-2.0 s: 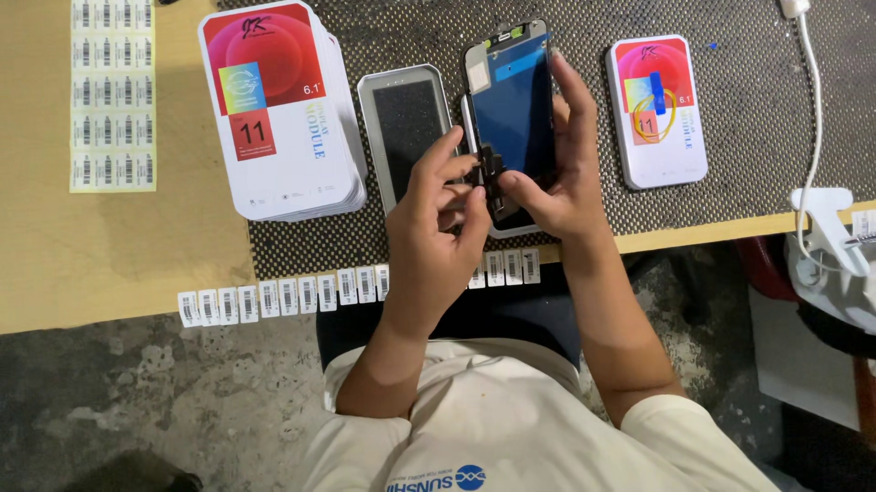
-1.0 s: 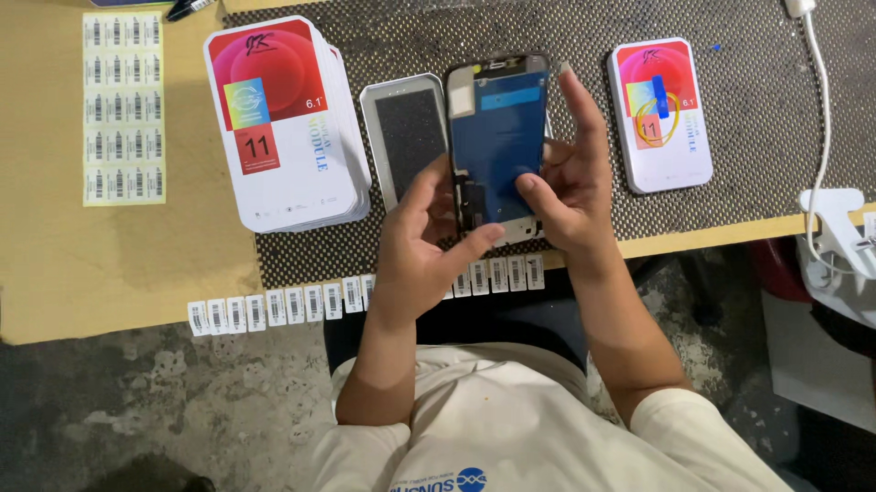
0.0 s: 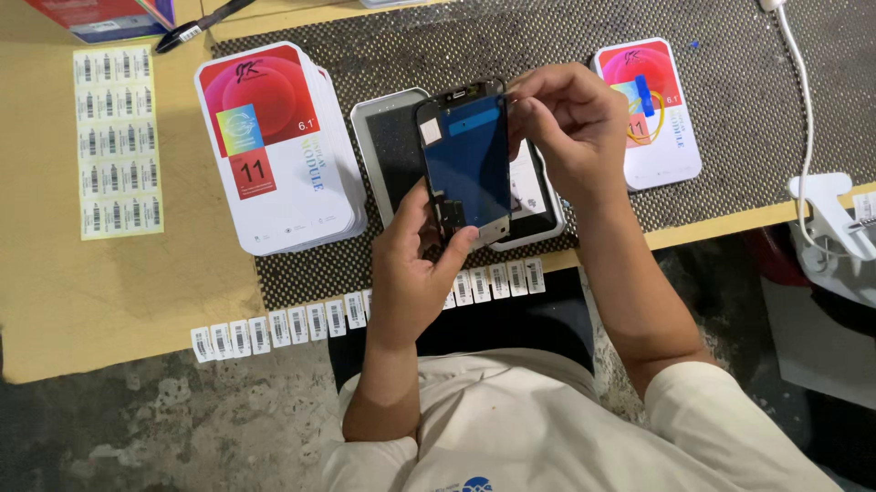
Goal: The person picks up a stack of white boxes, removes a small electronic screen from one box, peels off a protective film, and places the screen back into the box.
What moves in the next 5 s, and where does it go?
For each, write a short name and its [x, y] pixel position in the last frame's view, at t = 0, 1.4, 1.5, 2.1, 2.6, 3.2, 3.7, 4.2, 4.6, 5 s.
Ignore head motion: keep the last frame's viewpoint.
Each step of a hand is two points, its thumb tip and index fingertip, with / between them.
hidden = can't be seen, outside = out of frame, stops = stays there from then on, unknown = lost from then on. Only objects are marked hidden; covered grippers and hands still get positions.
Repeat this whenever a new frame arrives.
phone screen with blue backing: [467, 167] [461, 174] [462, 175] [473, 191] [478, 188] [454, 179] [448, 173] [513, 144] [519, 172] [501, 173]
small barcode sticker: [535, 275] [534, 273] [542, 259] [470, 178] [474, 174] [453, 164] [447, 156] hidden hidden hidden
left hand: [471, 228]/[444, 174] [461, 246]/[446, 195] [461, 246]/[449, 196] [465, 251]/[467, 210] [466, 251]/[465, 208] [460, 251]/[380, 160] [470, 242]/[410, 170] [523, 266]/[504, 197] [498, 237]/[488, 183] [481, 226]/[473, 181]
right hand: [519, 103]/[519, 99] [545, 285]/[534, 281] [555, 270]/[544, 269] [460, 175]/[491, 164] [473, 162]/[557, 115] [513, 251]/[500, 211] [492, 259]/[490, 192] [525, 220]/[527, 166] [570, 190]/[554, 147] [529, 249]/[543, 173]

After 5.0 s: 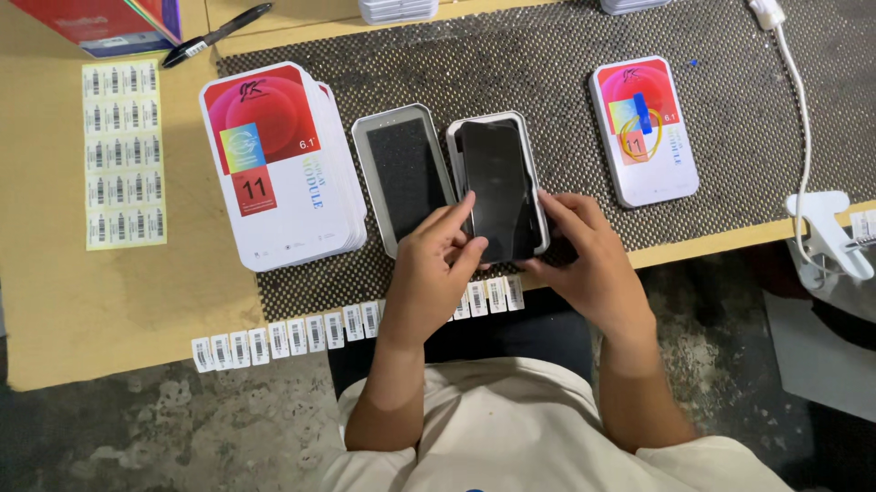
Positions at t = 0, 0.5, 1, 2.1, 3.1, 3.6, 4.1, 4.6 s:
white box base: [497, 184] [497, 184] [497, 184] [497, 184] [499, 183] [498, 186] [495, 188] [519, 171]
white box lid with red print: [405, 176] [405, 176] [405, 176] [375, 169] [489, 185] [493, 186] [493, 187] [519, 169]
left hand: [478, 240]/[470, 196] [495, 230]/[479, 188] [530, 265]/[489, 218] [438, 236]/[434, 241] [485, 263]/[478, 214] [494, 267]/[484, 215] [488, 289]/[456, 194] [370, 290]/[355, 271]
right hand: [526, 263]/[540, 188] [521, 253]/[528, 197] [523, 246]/[527, 198] [528, 239]/[537, 200] [532, 219]/[544, 175] [531, 220]/[538, 183] [456, 233]/[488, 160] [498, 230]/[517, 152]

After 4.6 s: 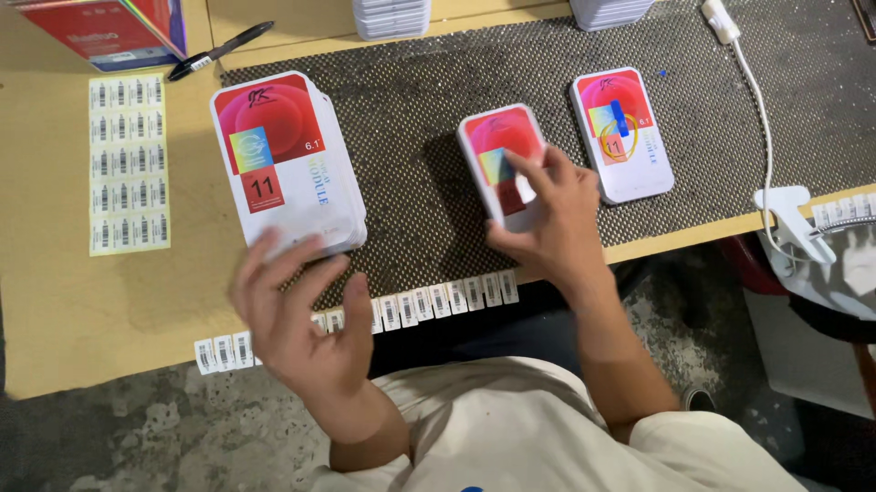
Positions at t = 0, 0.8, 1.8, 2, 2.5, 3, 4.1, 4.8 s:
white box base: [509, 172] [620, 131] stops
white box lid with red print: [509, 168] [623, 126] stops
white box base: hidden [292, 173] [456, 193] [451, 193] [456, 190] [459, 180] [498, 181] [498, 181]
white box lid with red print: [283, 167] [286, 170] [471, 182] [467, 181] [457, 179] [402, 180] stops
phone screen with blue backing: hidden hidden hidden hidden hidden [478, 183] [490, 180] [498, 161]
white printed paper leaflet: hidden hidden hidden hidden hidden [479, 170] [479, 170] [445, 174]
left hand: [376, 275]/[362, 258] [365, 222]/[295, 224] [517, 254]/[461, 183] [515, 247]/[464, 184] [509, 230]/[456, 176] [411, 229]/[381, 168] [481, 240]/[436, 189] [483, 236]/[440, 198]
right hand: [492, 227]/[507, 153] [595, 177]/[621, 102] [513, 203]/[518, 149] [511, 203]/[514, 160] [523, 212]/[532, 162] [501, 195]/[515, 144] [492, 104]/[497, 111] [516, 90]/[511, 86]

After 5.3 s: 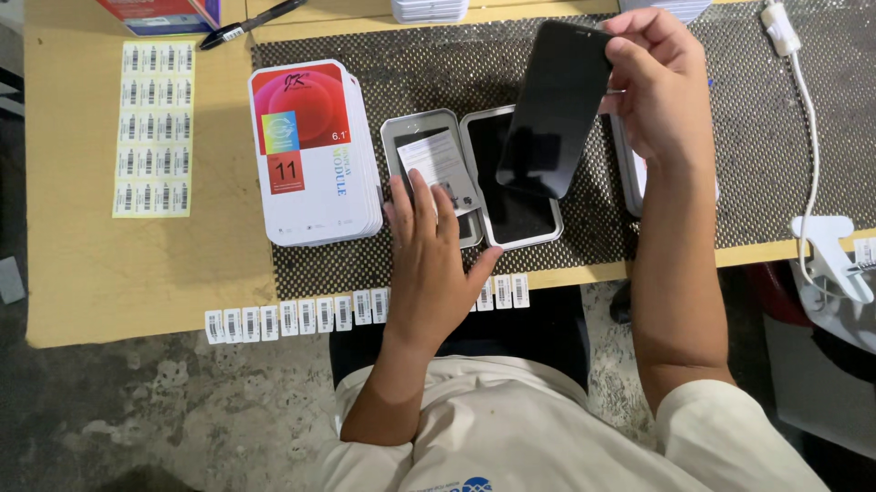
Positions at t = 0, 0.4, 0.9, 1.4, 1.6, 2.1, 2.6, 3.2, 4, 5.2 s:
phone screen with blue backing: [554, 109] [524, 157] [535, 176] [465, 128] [455, 127] [453, 136] [470, 136] [498, 153] [496, 155] [503, 162]
white printed paper leaflet: [438, 174] [416, 181] stops
clear protective film: [554, 109] [524, 157] [535, 176] [440, 302] [437, 305] [498, 307] [568, 263] [517, 221] [496, 155] [503, 162]
left hand: [503, 246]/[442, 190] [518, 251]/[515, 227] [514, 270]/[523, 251] [484, 239]/[490, 233] [482, 226]/[484, 233] [478, 227]/[481, 216] [480, 235]/[481, 219] [487, 245]/[491, 231] [487, 248]/[486, 244] [499, 268]/[474, 213]
right hand: [610, 43]/[608, 30] [577, 83]/[556, 65] [560, 85]/[576, 81] [441, 372]/[447, 374] [405, 383]/[408, 379] [548, 385]/[535, 383] [663, 278]/[663, 273] [566, 204]/[578, 191] [545, 261]/[507, 249] [520, 229]/[510, 224]

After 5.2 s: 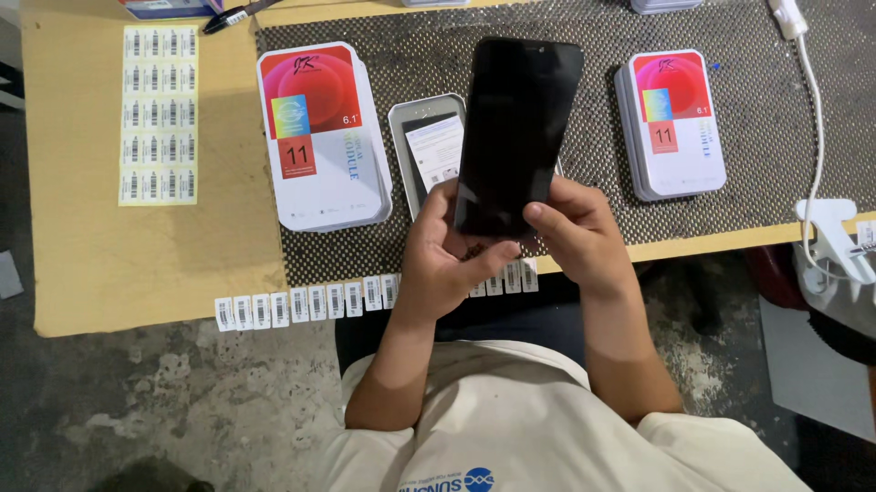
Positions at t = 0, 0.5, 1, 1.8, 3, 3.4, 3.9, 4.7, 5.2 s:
phone screen with blue backing: [515, 138] [511, 156] [515, 163] [515, 162] [511, 171] [516, 166] [483, 145] [501, 172] [509, 176]
clear protective film: [515, 138] [511, 156] [515, 163] [515, 162] [511, 171] [516, 166] hidden hidden hidden
left hand: [512, 244]/[487, 190] [509, 227]/[499, 199] [483, 218]/[487, 210] [473, 208]/[492, 200] [475, 194]/[485, 164] [452, 187]/[474, 153] [490, 214]/[483, 149] [458, 220]/[469, 164] [479, 224]/[480, 162]
right hand: [531, 207]/[520, 203] [525, 228]/[512, 221] [526, 235]/[515, 228] [531, 232]/[520, 224] [528, 238]/[518, 226] [532, 238]/[523, 225] [481, 235]/[492, 180] [503, 207]/[532, 132] [501, 210]/[538, 135]

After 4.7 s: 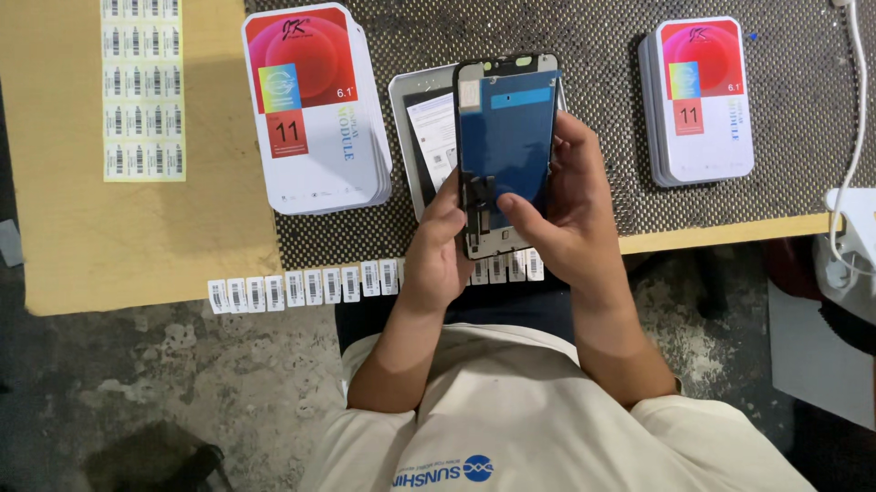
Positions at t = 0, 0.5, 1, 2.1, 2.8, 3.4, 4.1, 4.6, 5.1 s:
phone screen with blue backing: [506, 154] [514, 159] [519, 160] [533, 164] [532, 170] [537, 185] [546, 184] [550, 178] [550, 185]
left hand: [458, 206]/[472, 144] [480, 211]/[483, 143] [491, 215]/[490, 140] [497, 226]/[508, 141] [484, 209]/[489, 140] [524, 225]/[475, 144] [482, 230]/[479, 157] [516, 241]/[486, 154] [493, 234]/[471, 146]
right hand: [507, 195]/[541, 111] [505, 197]/[548, 114] [509, 203]/[552, 119] [506, 197]/[553, 121] [511, 194]/[544, 130] [536, 202]/[554, 131] [534, 212]/[563, 123] [511, 225]/[562, 123] [546, 207]/[571, 123]

